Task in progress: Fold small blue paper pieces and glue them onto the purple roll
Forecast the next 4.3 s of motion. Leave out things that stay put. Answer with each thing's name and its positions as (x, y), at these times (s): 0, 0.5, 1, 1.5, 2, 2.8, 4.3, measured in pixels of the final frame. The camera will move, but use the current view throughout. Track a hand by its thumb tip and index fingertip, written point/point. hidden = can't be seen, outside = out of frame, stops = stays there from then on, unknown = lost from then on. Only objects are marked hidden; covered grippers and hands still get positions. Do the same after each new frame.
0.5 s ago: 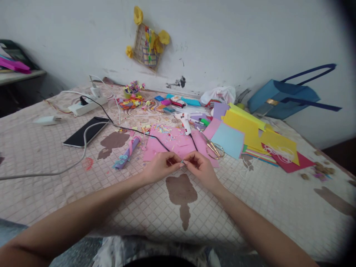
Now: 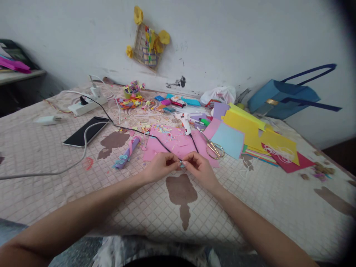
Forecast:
left hand: (183, 165)/(181, 168) (183, 160)/(180, 168) (184, 161)/(179, 169) (183, 160)/(178, 167) (183, 162)/(179, 168) (185, 165)/(179, 171) (181, 158)/(178, 162)

